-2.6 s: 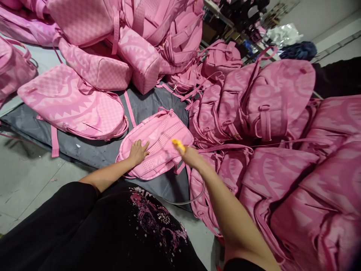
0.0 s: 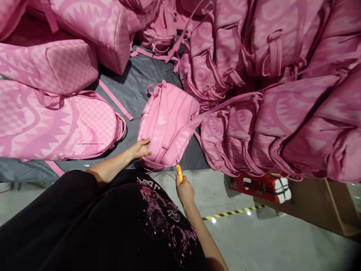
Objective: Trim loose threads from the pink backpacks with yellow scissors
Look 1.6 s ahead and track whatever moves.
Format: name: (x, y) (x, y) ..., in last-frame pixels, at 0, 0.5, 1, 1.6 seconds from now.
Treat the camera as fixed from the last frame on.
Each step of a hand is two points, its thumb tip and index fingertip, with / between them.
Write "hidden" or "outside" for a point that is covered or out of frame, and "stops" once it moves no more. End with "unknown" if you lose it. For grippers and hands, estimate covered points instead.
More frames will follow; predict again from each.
yellow air blow gun with hose: (179, 173) (183, 174) (185, 192) (174, 191)
left hand: (150, 139)/(155, 141) (159, 145)/(156, 145) (160, 144)/(163, 145) (166, 158)/(165, 154)
right hand: (178, 175)/(180, 179) (181, 175)/(182, 179) (182, 195)/(180, 199) (172, 193)/(173, 201)

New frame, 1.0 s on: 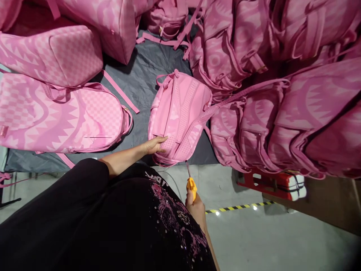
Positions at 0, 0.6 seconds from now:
yellow air blow gun with hose: (192, 187) (181, 186)
left hand: (167, 139)/(170, 140) (174, 154)/(173, 149)
right hand: (189, 190)/(186, 194) (179, 188)/(180, 195)

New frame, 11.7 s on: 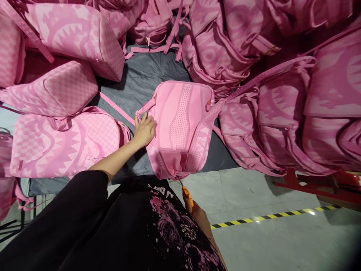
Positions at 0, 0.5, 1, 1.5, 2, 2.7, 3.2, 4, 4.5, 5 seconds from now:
pink shark-print backpack: (180, 129) (177, 131) (179, 131) (181, 130) (183, 131) (185, 130) (193, 131) (190, 131) (187, 131) (183, 124)
yellow air blow gun with hose: (187, 196) (206, 202) (179, 126) (189, 114) (193, 115) (217, 157) (222, 165) (229, 176) (228, 178) (214, 209)
left hand: (153, 127)/(156, 123) (161, 144)/(161, 138) (164, 147)/(163, 137) (163, 147)/(155, 132) (153, 133)/(150, 126) (163, 125)/(160, 121) (184, 140)/(178, 129) (163, 133)/(159, 123) (164, 127)/(155, 121) (180, 177)/(189, 157)
right hand: (185, 199)/(181, 208) (202, 203)/(200, 212) (178, 122)/(189, 127) (187, 117)/(196, 121) (192, 121)/(199, 128) (217, 157)/(227, 162) unknown

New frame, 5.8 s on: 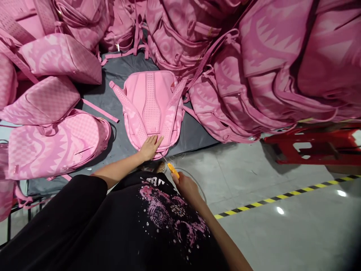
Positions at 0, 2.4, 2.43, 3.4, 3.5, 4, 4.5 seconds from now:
pink shark-print backpack: (152, 111) (144, 125) (144, 125) (134, 118) (135, 120) (142, 121) (145, 123)
yellow air blow gun with hose: (173, 170) hidden hidden hidden (197, 149) (205, 147) (173, 149)
left hand: (157, 152)/(162, 137) (158, 121)/(156, 125) (155, 120)/(154, 125) (126, 110)/(129, 123) (129, 112)/(131, 124) (141, 115)/(140, 125) (143, 112)/(143, 123)

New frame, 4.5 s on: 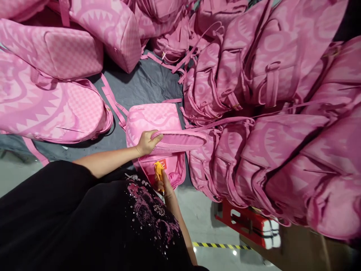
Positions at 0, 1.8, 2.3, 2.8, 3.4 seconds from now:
yellow air blow gun with hose: (159, 171) (182, 152) (183, 166) (192, 186) (196, 193)
left hand: (163, 134)/(154, 141) (170, 184)/(164, 176) (164, 177)/(163, 177) unknown
right hand: (165, 164)/(158, 173) (174, 147)/(182, 155) (181, 163)/(194, 171) (186, 181)/(196, 192) (192, 188)/(188, 191)

